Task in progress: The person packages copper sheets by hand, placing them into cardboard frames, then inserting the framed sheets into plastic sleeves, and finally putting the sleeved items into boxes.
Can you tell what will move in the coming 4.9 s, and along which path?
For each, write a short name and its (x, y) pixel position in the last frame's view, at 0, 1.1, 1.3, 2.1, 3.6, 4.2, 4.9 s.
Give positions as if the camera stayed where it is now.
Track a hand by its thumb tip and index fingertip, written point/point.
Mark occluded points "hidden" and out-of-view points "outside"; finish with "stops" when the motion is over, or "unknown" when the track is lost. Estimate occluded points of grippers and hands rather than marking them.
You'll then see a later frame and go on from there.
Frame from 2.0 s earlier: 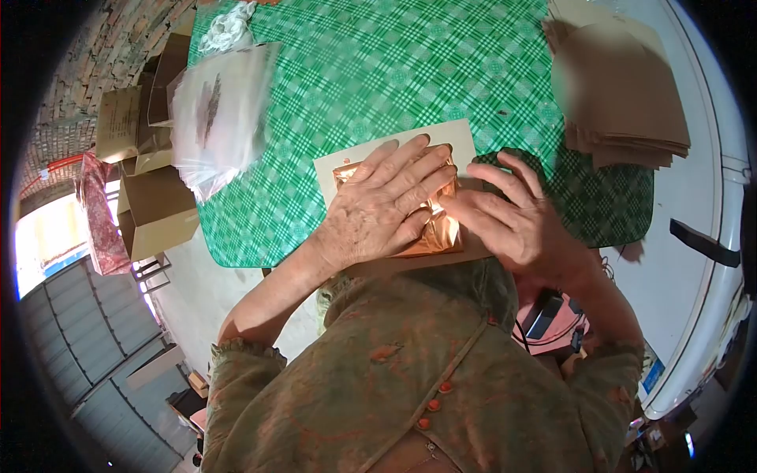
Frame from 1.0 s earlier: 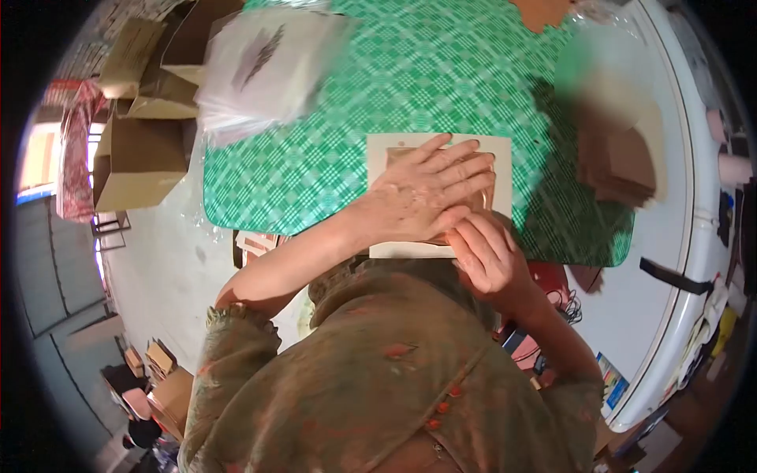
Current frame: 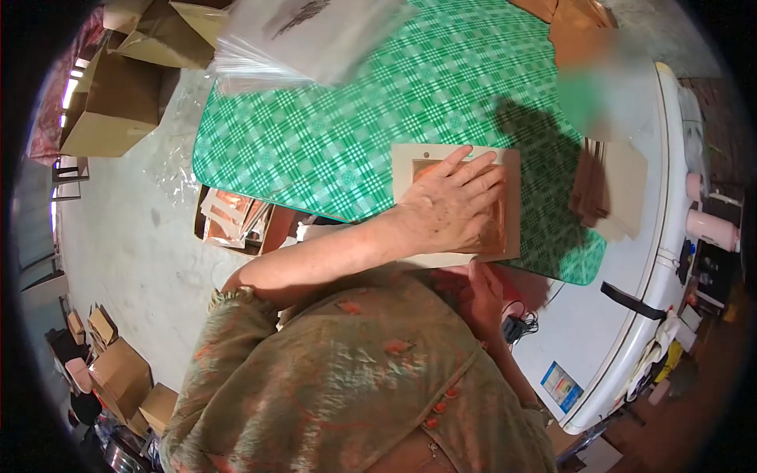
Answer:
cardboard card with copper foil sheet: (457, 205) (461, 211) (469, 201) (488, 191) (540, 227) (545, 226) (545, 205)
clear plastic sleeve with printed warning: hidden hidden hidden (318, 24) (455, 106) stops
left hand: (483, 220)/(500, 183) (455, 167)/(467, 112) (368, 72)/(365, 38) (322, 36)/(312, 33) (469, 176)/(472, 128) (464, 167)/(457, 135) (470, 169)/(461, 133)
right hand: (475, 259)/(449, 261) (477, 235)/(442, 230) (487, 229)/(452, 234) (504, 222)/(481, 200) (545, 257)/(533, 235) (554, 255)/(537, 233) (555, 236)/(543, 215)

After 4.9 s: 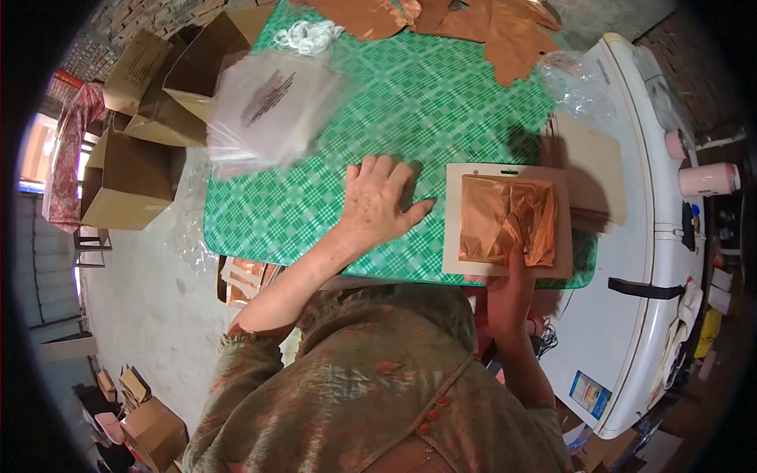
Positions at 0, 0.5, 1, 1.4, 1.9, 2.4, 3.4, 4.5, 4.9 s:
cardboard card with copper foil sheet: (507, 220) (505, 210) (503, 226) (462, 254) (461, 254) (452, 256) (451, 246) (450, 224) (395, 232)
clear plastic sleeve with printed warning: (400, 151) (400, 151) (401, 152) (407, 157) (407, 175) (398, 190) (411, 175) (445, 176) (393, 176)
left hand: (425, 206)/(408, 177) (430, 201)/(411, 175) (413, 199)/(404, 178) (421, 197)/(407, 189) (418, 223)/(405, 217) (400, 245)/(391, 241) (415, 223)/(413, 206) (354, 201)/(348, 180) (347, 238)/(355, 214)
right hand: (521, 247)/(511, 230) (515, 237)/(499, 222) (508, 253)/(507, 233) (485, 275)/(475, 261) (485, 267)/(470, 254) (478, 271)/(467, 258) (466, 259)/(456, 248) (467, 251)/(435, 239) (435, 303)/(417, 287)

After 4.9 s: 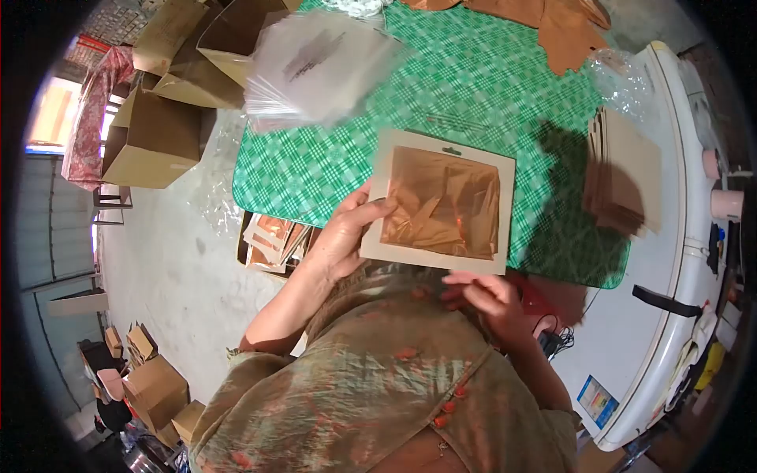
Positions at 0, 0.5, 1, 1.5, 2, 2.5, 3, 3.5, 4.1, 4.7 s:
cardboard card with copper foil sheet: (441, 202) (437, 263) (429, 276) (426, 267) (430, 264) (436, 231) (455, 199) (453, 190) stops
clear plastic sleeve with printed warning: (445, 144) (448, 209) (435, 221) (431, 218) (435, 214) (439, 187) (462, 162) (458, 159) (451, 169) (451, 177)
left hand: (391, 202)/(399, 180) (380, 258)/(390, 213) (369, 285)/(384, 253) (361, 286)/(379, 252) (370, 280)/(382, 256) (371, 246)/(376, 240) (386, 227)/(394, 202) (394, 221)/(399, 206) (388, 230)/(392, 220) (394, 223)/(396, 219)
right hand: (471, 282)/(454, 264) (490, 287)/(481, 272) (483, 284)/(476, 284) (484, 286)/(475, 284) (489, 279)/(494, 293) (499, 259)/(493, 255) (513, 238)/(501, 245) (514, 232)/(499, 239) (504, 238)/(493, 228) (504, 229)/(500, 246)

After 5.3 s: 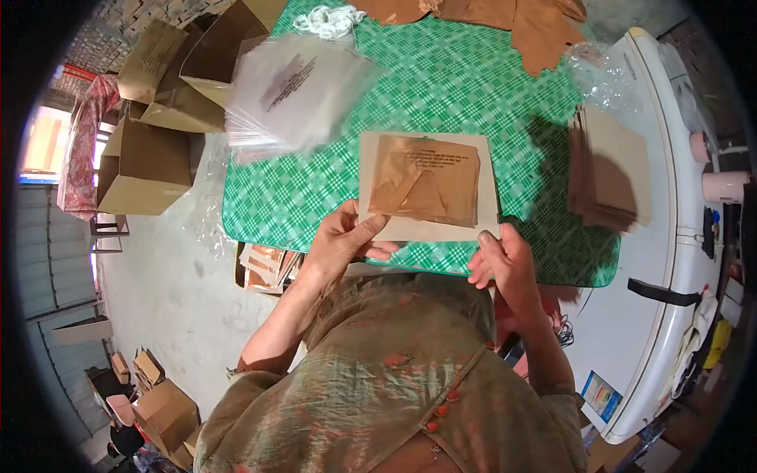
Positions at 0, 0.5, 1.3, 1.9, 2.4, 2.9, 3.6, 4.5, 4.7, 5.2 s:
cardboard card with copper foil sheet: (426, 183) (431, 183) (434, 178) (433, 173) (435, 168) (436, 166) (424, 218) stops
clear plastic sleeve with printed warning: (426, 181) (431, 183) (433, 181) (432, 176) (434, 171) (436, 169) (425, 221) stops
left hand: (381, 215)/(382, 211) (386, 229)/(369, 190) (443, 219)/(438, 205) (434, 234)/(437, 202) (436, 222)/(441, 195) (439, 223)/(444, 192) (417, 277)/(428, 252) (416, 279)/(423, 257) (416, 279)/(423, 257) (416, 280)/(428, 252)
right hand: (481, 234)/(478, 242) (453, 266)/(456, 248) (433, 272)/(430, 250) (428, 272)/(437, 242) (429, 268)/(437, 242) (433, 267)/(439, 242) (475, 174)/(478, 162) (452, 164)/(458, 161) (426, 159)/(430, 156) (412, 153)/(425, 156)

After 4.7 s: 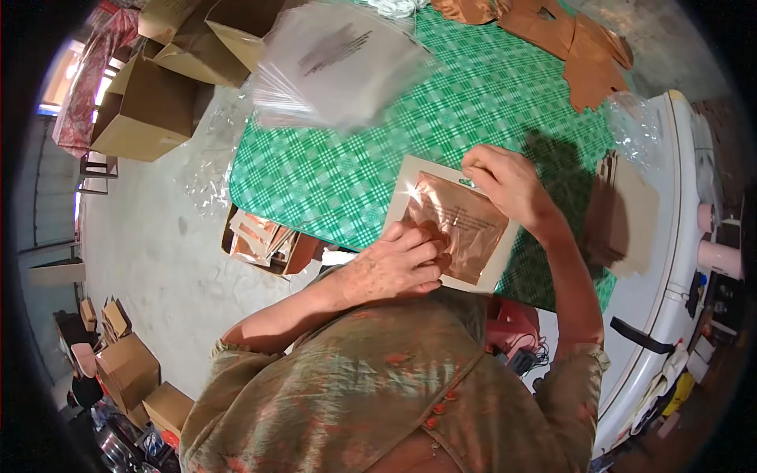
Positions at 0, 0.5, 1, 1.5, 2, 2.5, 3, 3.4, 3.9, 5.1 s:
cardboard card with copper foil sheet: (452, 225) (453, 224) (451, 223) (453, 226) (480, 190) (478, 182) (479, 181) (474, 187) (454, 226) (455, 227)
clear plastic sleeve with printed warning: (452, 226) (453, 225) (451, 224) (452, 228) (477, 191) (475, 184) (476, 183) (472, 189) (454, 229) (455, 228)
left hand: (429, 285)/(443, 265) (429, 285)/(449, 262) (430, 282)/(444, 264) (432, 282)/(447, 262) (466, 243)/(483, 217) (469, 239)/(484, 211) (472, 236)/(489, 204) (469, 244)/(484, 216) (448, 288)/(468, 264) (443, 291)/(464, 269)
right hand: (470, 170)/(474, 167) (457, 160)/(466, 165) (428, 155)/(434, 155) (491, 149)/(493, 152) (458, 286)/(473, 259) (448, 279)/(465, 252) (444, 282)/(464, 253) (455, 285)/(464, 262) (515, 204)/(521, 194) (488, 187)/(492, 184)

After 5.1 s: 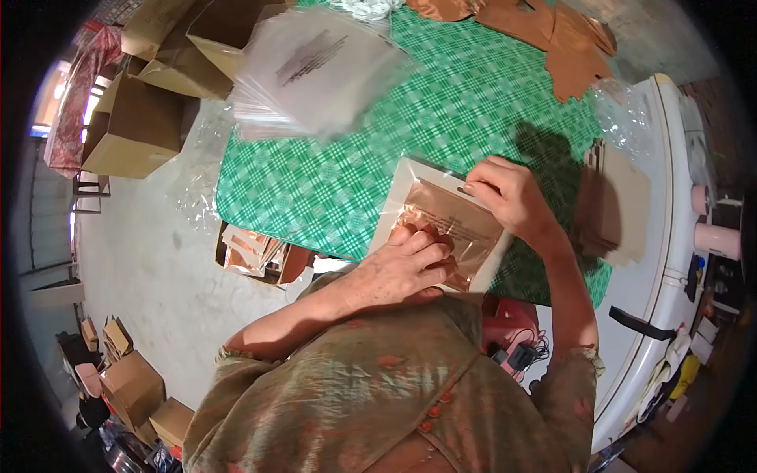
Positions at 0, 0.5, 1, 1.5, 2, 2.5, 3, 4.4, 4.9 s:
cardboard card with copper foil sheet: (440, 228) (438, 228) (441, 223) (457, 183) (456, 181) (458, 179) (457, 184) (450, 175) (452, 171)
clear plastic sleeve with printed warning: (440, 229) (438, 229) (441, 225) (455, 185) (454, 183) (456, 181) (457, 186) (450, 175) (452, 171)
left hand: (433, 293)/(452, 269) (433, 294)/(450, 271) (437, 281)/(456, 255) (458, 242)/(476, 209) (452, 240)/(473, 207) (457, 235)/(473, 204) (406, 235)/(420, 216) (412, 253)/(424, 229) (417, 233)/(426, 201)
right hand: (471, 186)/(475, 183) (433, 175)/(435, 166) (475, 198)/(484, 188) (441, 278)/(448, 255) (441, 276)/(446, 254) (442, 275)/(446, 254) (451, 278)/(468, 250) (467, 266)/(483, 233) (467, 266)/(480, 230)

